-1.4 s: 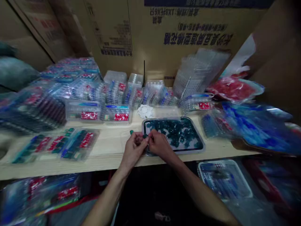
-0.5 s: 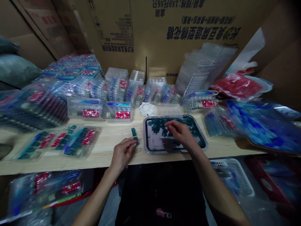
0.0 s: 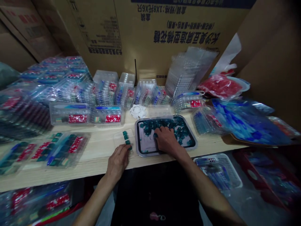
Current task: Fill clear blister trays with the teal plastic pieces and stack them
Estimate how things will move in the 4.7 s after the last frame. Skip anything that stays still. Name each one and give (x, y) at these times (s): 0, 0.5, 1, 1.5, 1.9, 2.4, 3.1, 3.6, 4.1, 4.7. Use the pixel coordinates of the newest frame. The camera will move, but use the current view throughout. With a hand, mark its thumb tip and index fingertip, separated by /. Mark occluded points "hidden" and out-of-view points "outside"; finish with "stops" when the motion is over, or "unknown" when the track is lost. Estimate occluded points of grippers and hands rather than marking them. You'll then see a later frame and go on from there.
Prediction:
teal plastic piece: (156, 135) (141, 137) (139, 135) (138, 138) (138, 140) (137, 142) (137, 138) (137, 138) (136, 139) (139, 142)
left hand: (127, 152)/(132, 145) (143, 140)/(142, 137) (140, 138)/(138, 137) (137, 140)/(138, 141) (136, 142)/(137, 145) (137, 143)/(136, 144) (136, 139)/(137, 140) (137, 141)/(138, 141) (137, 143)/(137, 145) (140, 147)/(138, 149)
right hand: (159, 137)/(156, 133) (144, 138)/(142, 134) (141, 136)/(141, 133) (140, 141)/(139, 139) (143, 141)/(140, 141) (140, 142)/(139, 144) (137, 139)/(139, 137) (137, 138)/(137, 140) (139, 143)/(137, 141) (141, 143)/(140, 143)

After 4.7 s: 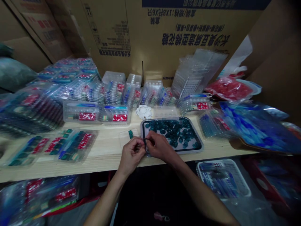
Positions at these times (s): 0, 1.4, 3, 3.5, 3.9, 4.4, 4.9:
small clear blister tray: (127, 138) (129, 143) (112, 115) (112, 113) (113, 113) (116, 131) (89, 150)
teal plastic piece: (145, 142) (134, 148) hidden hidden hidden hidden hidden
blister pack with red pieces: (116, 114) (116, 114) (116, 114) (113, 118) (116, 119) (122, 134) (96, 153)
left hand: (147, 146)/(144, 148) (130, 148)/(131, 146) (98, 112)/(95, 107) (109, 127)/(103, 121) unknown
right hand: (147, 143)/(146, 142) (147, 160)/(140, 159) (125, 118)/(125, 108) (123, 114)/(122, 108) (121, 111)/(122, 109) (121, 126)/(122, 121) (107, 145)/(110, 135)

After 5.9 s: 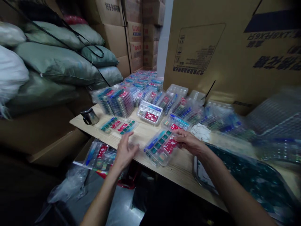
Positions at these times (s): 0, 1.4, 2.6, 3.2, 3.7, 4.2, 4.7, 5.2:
stack of filled blister packs: (161, 150) (158, 150) (145, 136) (111, 119) (136, 118) stops
filled blister pack: (126, 127) (115, 125) hidden hidden hidden hidden hidden hidden
stack of blister packs with red pieces: (177, 126) (177, 126) (177, 126) (177, 126) (177, 126) (181, 123) (176, 136) (173, 136)
bunch of nested clear trays: (230, 144) (230, 144) (230, 144) (230, 144) (230, 144) (230, 144) (238, 139) (236, 138)
left hand: (138, 144)/(135, 132) (118, 133)/(113, 124) (145, 147)/(142, 132) (112, 127)/(107, 116) (149, 124)/(146, 116) (182, 136)/(182, 126) (168, 151)/(167, 145) (175, 148)/(172, 141)
right hand: (173, 139)/(171, 134) (186, 147)/(181, 144) unknown

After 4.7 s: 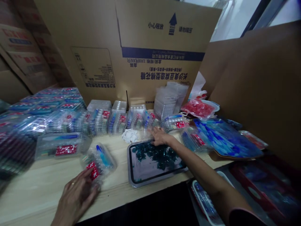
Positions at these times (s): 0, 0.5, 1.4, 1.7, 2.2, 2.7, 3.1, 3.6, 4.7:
stack of blister packs with red pieces: (99, 163) (80, 174) (62, 184) stops
bunch of nested clear trays: (153, 132) (151, 133) (129, 168) (125, 169) (124, 166) (143, 153) (127, 164) (123, 166) (124, 168)
small clear blister tray: hidden hidden hidden hidden (120, 166) (90, 162) (99, 164) stops
left hand: (97, 187)/(93, 180) (93, 183)/(89, 176) (125, 162)/(124, 160) (121, 164)/(122, 161) (123, 162)/(123, 159) (102, 154)/(92, 152) (124, 162)/(125, 161) (120, 164)/(122, 160) (120, 162)/(121, 161)
right hand: (153, 144)/(148, 130) (152, 134)/(150, 132) (127, 170)/(123, 151) (123, 172)/(120, 152) (117, 174)/(119, 151) (138, 152)/(142, 136) (126, 165)/(125, 149) (121, 167)/(120, 148) (121, 164)/(122, 147)

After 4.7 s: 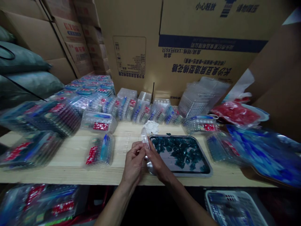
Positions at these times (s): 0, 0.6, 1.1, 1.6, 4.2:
bunch of nested clear trays: (148, 153) (163, 148) (155, 152) (153, 145) hidden
small clear blister tray: (145, 151) (137, 140) (142, 132) stops
small clear blister tray: hidden hidden hidden (150, 144) (134, 137)
left hand: (147, 146)/(147, 145) (142, 136)/(135, 131) (155, 148)/(153, 145) (152, 143)/(152, 143) (131, 137)/(133, 134)
right hand: (147, 147)/(147, 134) (164, 142)/(163, 130) (156, 146)/(153, 135) (151, 147)/(153, 130) unknown

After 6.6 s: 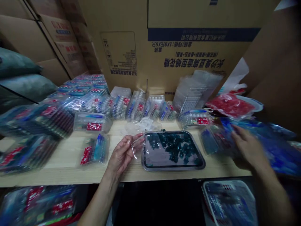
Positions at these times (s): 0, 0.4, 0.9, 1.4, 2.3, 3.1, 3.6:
small clear blister tray: (139, 145) (146, 154) (151, 159) hidden hidden hidden hidden
teal plastic piece: hidden hidden hidden hidden (167, 136) (156, 145) (154, 159)
left hand: (133, 142)/(132, 142) (137, 149)/(136, 148) (145, 148)/(141, 141) (157, 135)/(158, 133) (170, 134)/(167, 131) (157, 144)/(155, 144) (154, 158)/(154, 159)
right hand: (216, 132)/(212, 127) (165, 152)/(161, 145) (159, 155)/(152, 145) (172, 136)/(170, 136) (168, 134)/(167, 132) (158, 145)/(159, 144) (157, 159)/(156, 159)

